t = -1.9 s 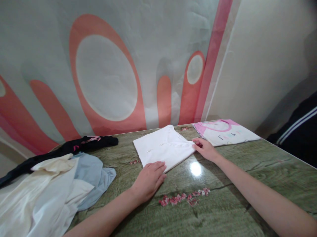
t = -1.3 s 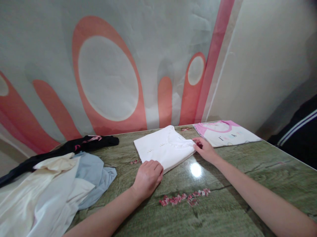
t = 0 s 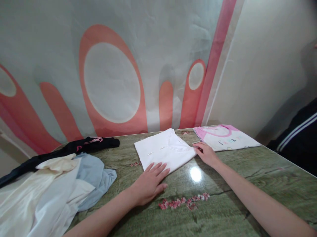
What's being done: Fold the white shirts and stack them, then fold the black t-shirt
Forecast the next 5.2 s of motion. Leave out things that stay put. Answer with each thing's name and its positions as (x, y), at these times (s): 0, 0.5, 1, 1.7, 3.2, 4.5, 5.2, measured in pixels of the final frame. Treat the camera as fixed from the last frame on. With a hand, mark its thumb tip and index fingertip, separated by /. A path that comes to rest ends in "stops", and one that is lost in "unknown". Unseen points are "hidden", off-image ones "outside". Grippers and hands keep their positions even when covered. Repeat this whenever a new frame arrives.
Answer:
folded white buttoned shirt: (164, 151) (163, 153) (166, 160) (169, 165) (176, 169) (179, 163) (177, 163)
left hand: (166, 185)/(171, 170) (153, 168)/(153, 156) (164, 182)/(160, 172) (160, 177)/(160, 163) (158, 177)/(156, 162) (143, 160)/(147, 156) (154, 171)/(155, 170)
right hand: (196, 148)/(192, 147) (183, 163)/(179, 151) (187, 158)/(184, 150) (180, 165)/(183, 153) (183, 163)/(178, 152) (166, 182)/(163, 177) (166, 180)/(165, 181)

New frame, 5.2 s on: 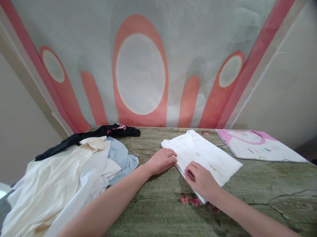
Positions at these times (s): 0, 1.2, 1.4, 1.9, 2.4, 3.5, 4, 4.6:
folded white buttoned shirt: (202, 161) (201, 160) (201, 159) (198, 159) (196, 159) (186, 153) stops
left hand: (176, 164)/(177, 163) (171, 167)/(176, 166) (171, 166)/(177, 167) (194, 192)/(194, 187) (179, 163)/(172, 165) (194, 191)/(198, 171) (199, 205)/(205, 182) (193, 183)/(196, 166)
right hand: (188, 174)/(187, 176) (189, 175)/(181, 174) (190, 175)/(182, 175) (213, 153)/(207, 150) (211, 161)/(208, 164) (214, 152)/(209, 150) (226, 151)/(214, 144) (221, 148)/(213, 143)

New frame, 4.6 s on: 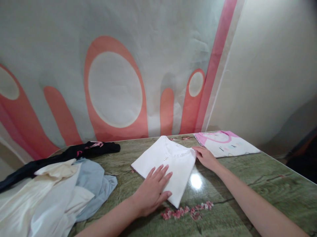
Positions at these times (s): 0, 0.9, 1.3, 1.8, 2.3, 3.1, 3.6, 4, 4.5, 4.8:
folded white buttoned shirt: (167, 165) (164, 165) (164, 165) (164, 165) (166, 168) (167, 169) (166, 170) (165, 171) (172, 171) (175, 172)
left hand: (172, 197)/(175, 177) (153, 170)/(154, 162) (158, 177)/(159, 165) (158, 178)/(159, 165) (163, 185)/(163, 171) unknown
right hand: (198, 153)/(192, 149) (196, 165)/(192, 167) (193, 165)/(180, 159) (192, 163)/(180, 157) (188, 158)/(182, 153) (180, 156)/(178, 147) (176, 163)/(174, 152) (168, 210)/(159, 189) (188, 199)/(178, 192) (190, 187)/(186, 176)

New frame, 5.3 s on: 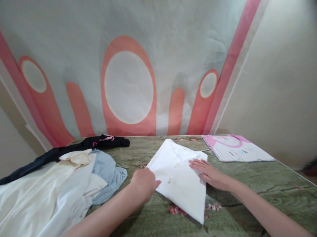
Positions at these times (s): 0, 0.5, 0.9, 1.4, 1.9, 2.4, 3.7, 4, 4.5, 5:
folded white buttoned shirt: (180, 172) (181, 175) (181, 175) (182, 172) (182, 172) (183, 172) (182, 163) (181, 161) (184, 156) (185, 156)
left hand: (161, 181)/(151, 181) (174, 190)/(169, 186) (176, 191)/(177, 173) unknown
right hand: (202, 175)/(190, 166) (197, 164)/(187, 161) (189, 184)/(184, 168) (190, 178)/(185, 165) (192, 161)/(191, 152) (191, 158)/(191, 151) (170, 181)/(167, 168) (180, 189)/(173, 176) (200, 181)/(189, 171) (192, 177)/(188, 169)

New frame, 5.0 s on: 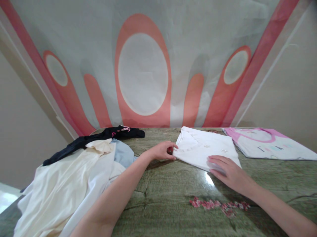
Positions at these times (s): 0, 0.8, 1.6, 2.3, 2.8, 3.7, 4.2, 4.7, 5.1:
folded white buttoned shirt: (206, 148) (206, 148) (206, 149) (207, 149) (207, 149) (208, 148) (206, 149) (206, 148) (211, 163)
left hand: (175, 160)/(179, 150) (174, 152)/(176, 150) (175, 153)/(180, 144) (173, 149)/(179, 149) (189, 161)/(195, 152) (179, 149)/(185, 145) (178, 147)/(181, 143) (192, 165)/(193, 155) (184, 155)/(185, 149)
right hand: (213, 171)/(209, 162) (212, 170)/(208, 164) (212, 170)/(208, 164) (212, 170)/(207, 164) (212, 171)/(207, 162) (210, 180)/(202, 161) (211, 180)/(202, 162) (218, 166)/(214, 161) (207, 194)/(200, 185)

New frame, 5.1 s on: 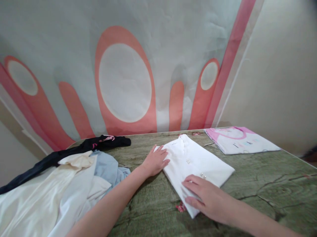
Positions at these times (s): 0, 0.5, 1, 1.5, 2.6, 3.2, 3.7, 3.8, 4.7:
folded white buttoned shirt: (194, 166) (189, 173) (184, 173) (181, 174) (175, 165) (172, 166) (175, 169) stops
left hand: (169, 161)/(170, 154) (187, 183)/(183, 165) (171, 164)/(173, 155) (175, 159)/(174, 149) (195, 167)/(194, 156) unknown
right hand: (190, 199)/(184, 190) (200, 169)/(194, 156) (193, 175)/(193, 163) (191, 179)/(189, 165) (211, 148)/(207, 145) (207, 152)/(205, 148) (206, 149)/(203, 147) (200, 148)/(196, 146) (183, 152)/(179, 151)

